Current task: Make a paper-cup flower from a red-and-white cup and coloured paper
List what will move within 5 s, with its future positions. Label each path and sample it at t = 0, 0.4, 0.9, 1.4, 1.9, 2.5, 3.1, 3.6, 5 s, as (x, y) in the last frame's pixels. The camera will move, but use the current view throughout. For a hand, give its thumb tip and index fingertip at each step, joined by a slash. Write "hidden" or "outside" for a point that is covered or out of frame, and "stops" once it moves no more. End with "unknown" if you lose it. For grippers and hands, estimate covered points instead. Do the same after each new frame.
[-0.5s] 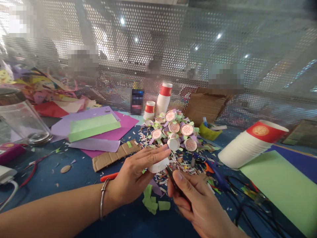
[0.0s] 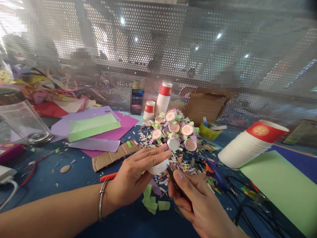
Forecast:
white paper cup base: (158, 167) (157, 167) (158, 171) (157, 175) (156, 185) (160, 179) (158, 168) (159, 174) (160, 184)
small dark thread snips: (175, 180) (174, 180) (175, 184) (182, 177) (180, 175) (181, 167) (179, 177) (178, 181) (174, 167)
left hand: (152, 166)/(172, 153) (152, 165)/(171, 153) (152, 166)/(172, 157) (165, 181)/(164, 182) (172, 184)/(164, 189) (172, 177)/(169, 184) (166, 174)/(167, 172) (168, 179)/(166, 182) (172, 183)/(165, 182)
right hand: (174, 169)/(170, 195) (172, 168)/(171, 193) (172, 171)/(174, 199) (167, 178)/(170, 181) (166, 176)/(168, 185) (174, 170)/(171, 174) (169, 177)/(169, 174) (169, 183)/(171, 182) (167, 175)/(168, 181)

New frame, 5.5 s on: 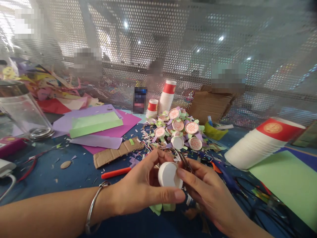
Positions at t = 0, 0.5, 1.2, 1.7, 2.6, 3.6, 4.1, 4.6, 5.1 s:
white paper cup base: (170, 177) (172, 173) (169, 168) (170, 180) (167, 170) (171, 173) (170, 177) (161, 156) (163, 159)
small dark thread snips: (184, 163) (185, 164) (182, 162) (183, 164) (183, 167) (185, 165) (188, 167) (176, 168) (173, 171)
left hand: (186, 196)/(171, 167) (181, 196)/(172, 166) (180, 191)/(171, 160) (174, 171)/(166, 166) (175, 175)/(165, 164) (166, 159)/(178, 171) (173, 198)/(159, 184) (159, 167)/(152, 169) (159, 169)/(155, 172)
right hand: (177, 167)/(176, 173) (177, 167)/(176, 175) (176, 166)/(173, 172) (174, 168)/(173, 174) (173, 172)/(171, 168) (178, 166)/(176, 172) (180, 169)/(176, 165) (177, 170)/(172, 170) (173, 173)/(169, 178)

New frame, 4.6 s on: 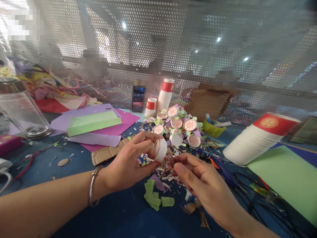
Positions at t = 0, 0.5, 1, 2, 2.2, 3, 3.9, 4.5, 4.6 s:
white paper cup base: (159, 150) (160, 153) (160, 155) (162, 158) (162, 159) (159, 160) (158, 160) (156, 155) (156, 157)
left hand: (157, 162)/(150, 163) (157, 163)/(153, 166) (158, 164)/(153, 168) (160, 171)/(151, 172) (159, 171)/(153, 173) (156, 168)/(161, 172) (162, 174)/(161, 156) (161, 167)/(159, 152) (164, 166)/(160, 158)
right hand: (174, 163)/(169, 165) (170, 166)/(167, 173) (169, 167)/(168, 175) (175, 162)/(178, 179) (175, 162)/(177, 179) (172, 163)/(177, 180) (175, 161)/(180, 178) (171, 167)/(173, 180) (172, 167)/(173, 173)

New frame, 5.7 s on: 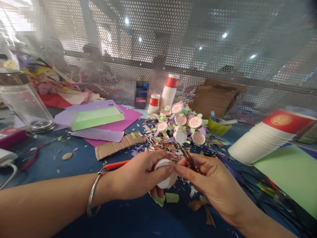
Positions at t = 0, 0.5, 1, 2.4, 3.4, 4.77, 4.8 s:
white paper cup base: (165, 174) (165, 174) (166, 175) (165, 162) (164, 164) (166, 174) (167, 174)
small dark thread snips: (190, 161) (193, 159) (189, 160) (187, 171) (188, 172) (186, 167) (186, 166)
left hand: (179, 168)/(171, 174) (181, 168)/(174, 178) (183, 176)/(176, 179) (173, 171)/(174, 167) (175, 174)/(173, 171) (178, 186)/(173, 160) (179, 188)/(173, 160)
right hand: (174, 167)/(175, 171) (176, 165)/(177, 170) (177, 164)/(177, 171) (178, 175)/(180, 174) (178, 175)/(181, 174) (174, 164)/(174, 171) (175, 164)/(174, 170)

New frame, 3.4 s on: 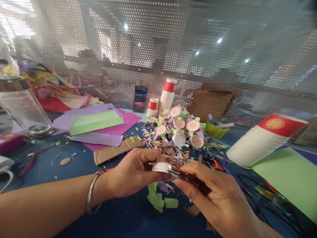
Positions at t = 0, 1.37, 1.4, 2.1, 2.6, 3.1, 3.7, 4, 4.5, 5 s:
white paper cup base: (162, 169) (165, 179) (166, 179) (161, 160) (161, 158) (162, 161) (161, 162) (161, 163) (159, 164) (156, 164)
small dark thread snips: (186, 177) (184, 171) (185, 171) (177, 163) (174, 162) (174, 165) (174, 166) stops
left hand: (174, 179)/(171, 176) (177, 191)/(172, 164) (178, 193)/(172, 165) (170, 179)/(168, 153) (160, 176)/(172, 146) (159, 182)/(175, 149) (162, 184)/(176, 151) (165, 191)/(175, 156) (160, 183)/(173, 160) (162, 170)/(166, 158)
right hand: (177, 180)/(180, 179) (173, 169)/(172, 175) (173, 169)/(173, 175) (178, 163)/(173, 163) (174, 167)/(168, 166) (171, 171)/(164, 167) (171, 172)/(164, 170) (172, 173)/(166, 174) (173, 174)/(169, 180) (172, 173)/(177, 185)

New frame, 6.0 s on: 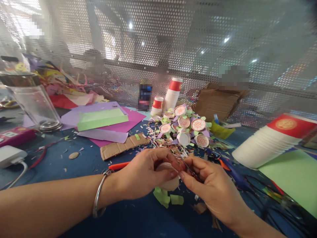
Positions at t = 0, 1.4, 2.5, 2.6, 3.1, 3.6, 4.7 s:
white paper cup base: (167, 177) (166, 160) (167, 163) (169, 164) (168, 164) (162, 158) (167, 155)
small dark thread snips: (188, 167) (190, 172) (191, 171) (193, 166) (192, 163) (188, 163) (188, 185)
left hand: (180, 177)/(179, 174) (163, 164)/(162, 167) (173, 167)/(160, 171) (172, 166)/(162, 168) (176, 153)/(170, 159) (169, 146)/(167, 154) (173, 173)/(170, 146)
right hand: (179, 171)/(182, 179) (179, 172)/(178, 175) (181, 168)/(187, 182) (183, 165)/(186, 176) (183, 161)/(184, 171) (180, 164)/(179, 162) (179, 187)/(182, 186)

